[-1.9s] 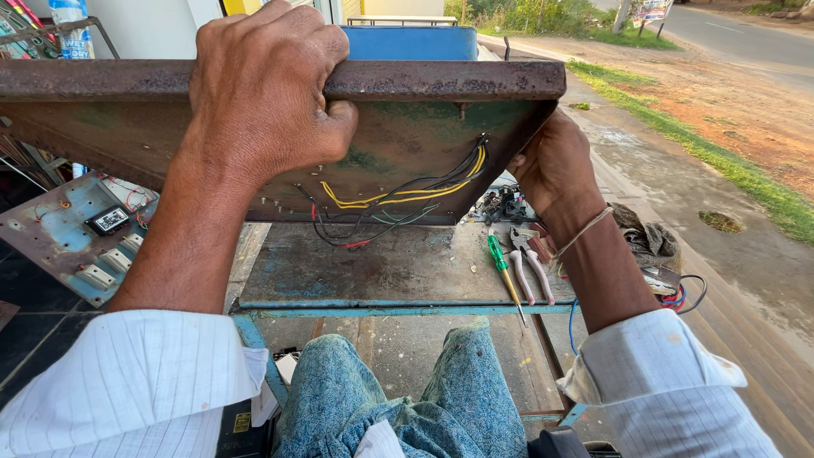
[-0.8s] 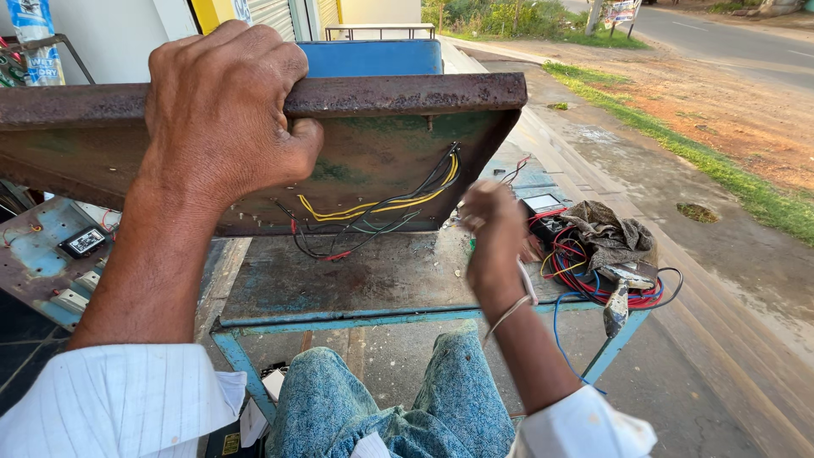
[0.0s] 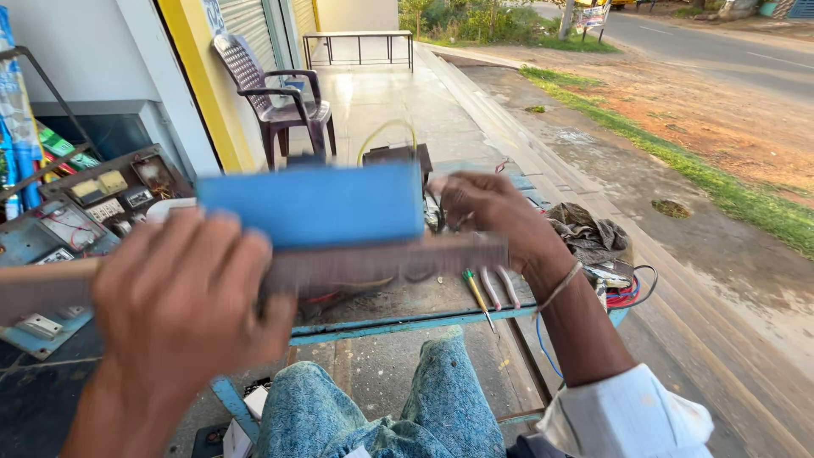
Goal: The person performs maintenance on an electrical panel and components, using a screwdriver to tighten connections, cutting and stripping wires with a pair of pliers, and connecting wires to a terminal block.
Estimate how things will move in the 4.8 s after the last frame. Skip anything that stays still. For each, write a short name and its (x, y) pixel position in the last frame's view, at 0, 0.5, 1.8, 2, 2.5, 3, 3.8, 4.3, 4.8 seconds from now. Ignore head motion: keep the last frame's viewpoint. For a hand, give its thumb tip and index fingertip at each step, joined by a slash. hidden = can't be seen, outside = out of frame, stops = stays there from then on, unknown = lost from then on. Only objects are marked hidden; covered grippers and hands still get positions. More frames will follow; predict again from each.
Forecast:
rusty metal electrical panel: (242, 254) (241, 305) (278, 304) (280, 307) (279, 308) (275, 306) (276, 299) (301, 201) (234, 168)
black wire: (397, 260) (437, 301) (448, 313) (443, 317) (442, 313) (421, 310) (423, 289) (386, 264) (378, 212)
left hand: (257, 275)/(242, 263) (277, 448)/(246, 401) (279, 428)/(268, 375) (284, 432)/(270, 380) (285, 432)/(272, 383) (283, 440)/(272, 389) (284, 433)/(272, 382) (273, 193)/(260, 165) (267, 115)/(241, 84)
right hand: (444, 184)/(433, 190) (440, 275)/(439, 276) (433, 299)/(469, 307) (428, 301)/(467, 307) (427, 296)/(446, 307) (410, 301)/(425, 301) (438, 299)/(429, 288) (470, 227)/(460, 225) (418, 181)/(416, 179)

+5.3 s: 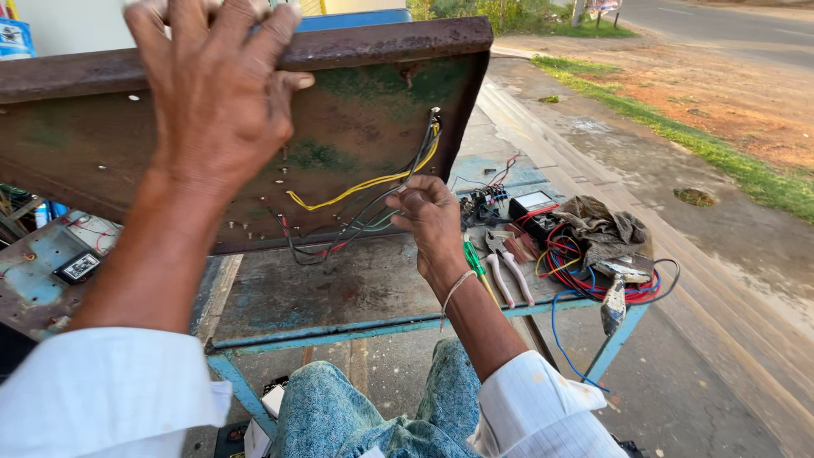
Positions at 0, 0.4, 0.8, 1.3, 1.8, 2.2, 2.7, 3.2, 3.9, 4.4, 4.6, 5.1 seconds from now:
rusty metal electrical panel: (235, 146) (219, 154) (228, 147) (227, 156) (222, 149) (224, 156) (222, 153) (224, 144) (223, 140) (214, 142) stops
black wire: (375, 214) (383, 202) (406, 241) (404, 262) (410, 218) (406, 203) (394, 189) (406, 181) (410, 164) (387, 210) (381, 268) (361, 250)
left hand: (283, 83)/(285, 43) (307, 93)/(279, 16) (306, 85)/outside (308, 94)/(285, 23) (309, 93)/(281, 21) (303, 95)/(281, 24) (301, 83)/(276, 36) (321, 73)/(258, 18) (321, 52)/outside (326, 51)/(282, 20) (322, 43)/(292, 28) (320, 45)/(292, 30)
right hand: (402, 190)/(403, 182) (405, 192)/(406, 194) (423, 202)/(424, 198) (420, 191)/(421, 218) (435, 172)/(437, 173) (440, 136)/(432, 156) (450, 145)/(439, 168) (461, 133)/(457, 154) (491, 173)/(459, 164) (399, 196)/(407, 205) (401, 239)/(409, 248) (381, 287)/(382, 276)

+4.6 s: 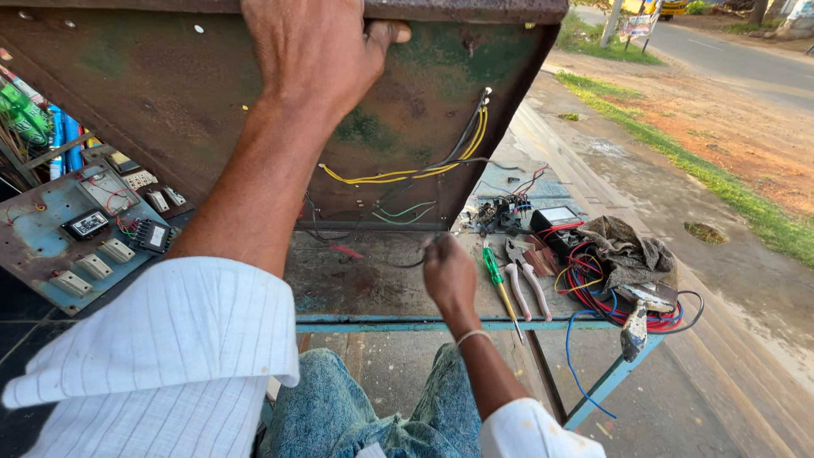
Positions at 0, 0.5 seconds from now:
black wire: (410, 265) (394, 243)
right hand: (428, 236)/(434, 247) (404, 284)/(407, 272)

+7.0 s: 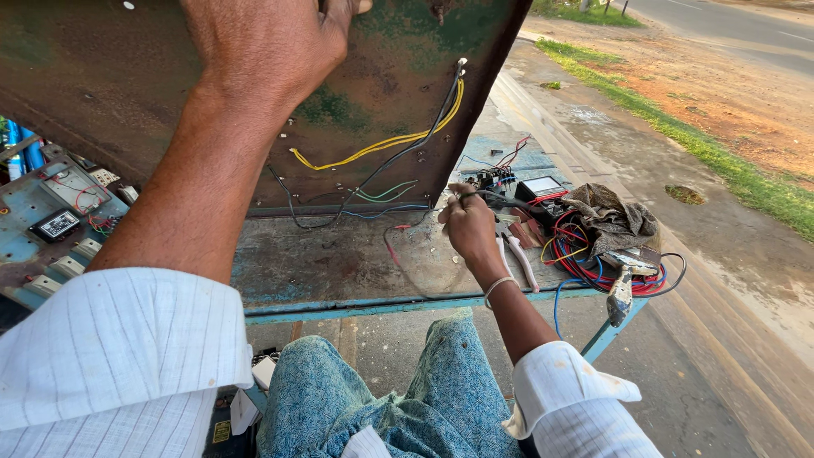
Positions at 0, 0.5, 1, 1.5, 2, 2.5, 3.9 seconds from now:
rusty metal electrical panel: hidden hidden (239, 89) (242, 90) (247, 95) (244, 94) (266, 177)
black wire: (426, 290) (427, 307) (413, 328) (416, 318) (421, 315) (444, 308) (407, 286)
right hand: (454, 196)/(449, 190) (425, 202)/(425, 228) (404, 219)/(415, 250) (371, 230)/(385, 240) (371, 232)/(386, 243) (390, 225)/(402, 231) (475, 180)/(471, 186)

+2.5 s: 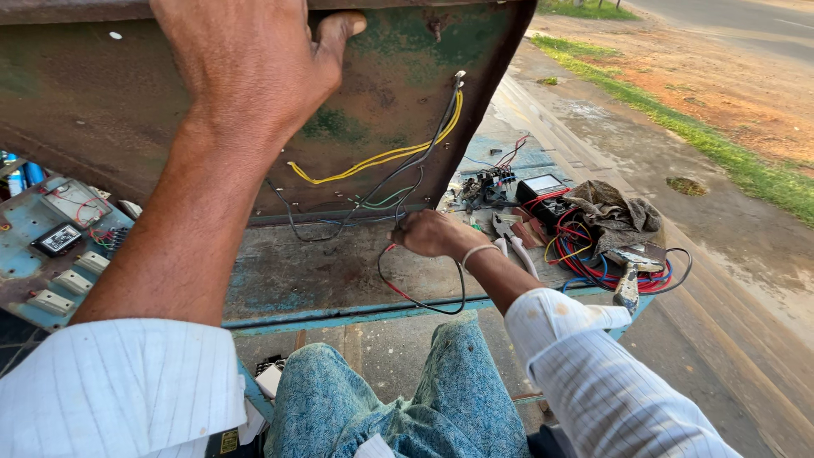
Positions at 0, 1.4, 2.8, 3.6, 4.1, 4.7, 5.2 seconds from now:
rusty metal electrical panel: (239, 104) (263, 186) (266, 292) (288, 293) stops
black wire: (445, 310) (408, 289) (482, 213) (444, 249) (446, 229) (391, 233) (391, 230)
left hand: (344, 31)/outside (315, 189)/(260, 165) (319, 434)/(320, 421) (431, 261)/(463, 220) (445, 234)/(447, 237) (463, 229)/(464, 233) (452, 220)/(449, 235)
right hand: (389, 230)/(401, 235) (472, 182)/(468, 188) (502, 201)/(508, 205) (447, 277)/(445, 268) (521, 213)/(518, 212) (501, 264)/(521, 267) (498, 276)/(486, 254)

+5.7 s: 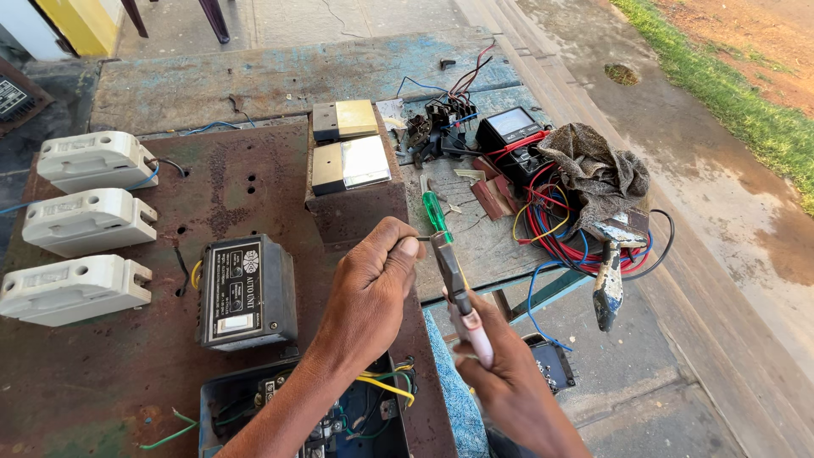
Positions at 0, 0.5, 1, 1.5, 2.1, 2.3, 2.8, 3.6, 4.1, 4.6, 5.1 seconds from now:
black wire: (420, 238) (419, 246) (422, 250) (421, 267) (343, 265) (346, 267) (347, 260) (352, 258) (448, 265) (450, 258) (448, 268)
pink-handled pliers: (460, 295) (454, 270) (452, 272) (466, 280) (471, 296) (476, 300) (459, 304) (457, 301) (499, 289) (492, 305) (475, 301)
left hand: (414, 239)/(424, 262) (416, 250)/(439, 259) (423, 255)/(446, 259) (430, 273)/(450, 264) (432, 294)/(444, 274) (426, 299)/(441, 292) (428, 293)/(444, 290) (434, 285)/(448, 283) (442, 268)/(452, 282) (440, 263)/(456, 278) (449, 279)/(463, 286)
right hand: (455, 368)/(450, 298) (464, 317)/(487, 242) (454, 312)/(470, 253) (466, 340)/(454, 302) (483, 352)/(459, 319) (473, 347)/(461, 324) (461, 332)/(472, 277) (466, 331)/(473, 293) (454, 336)/(460, 327) (467, 354)/(475, 306) (456, 344)/(460, 329)

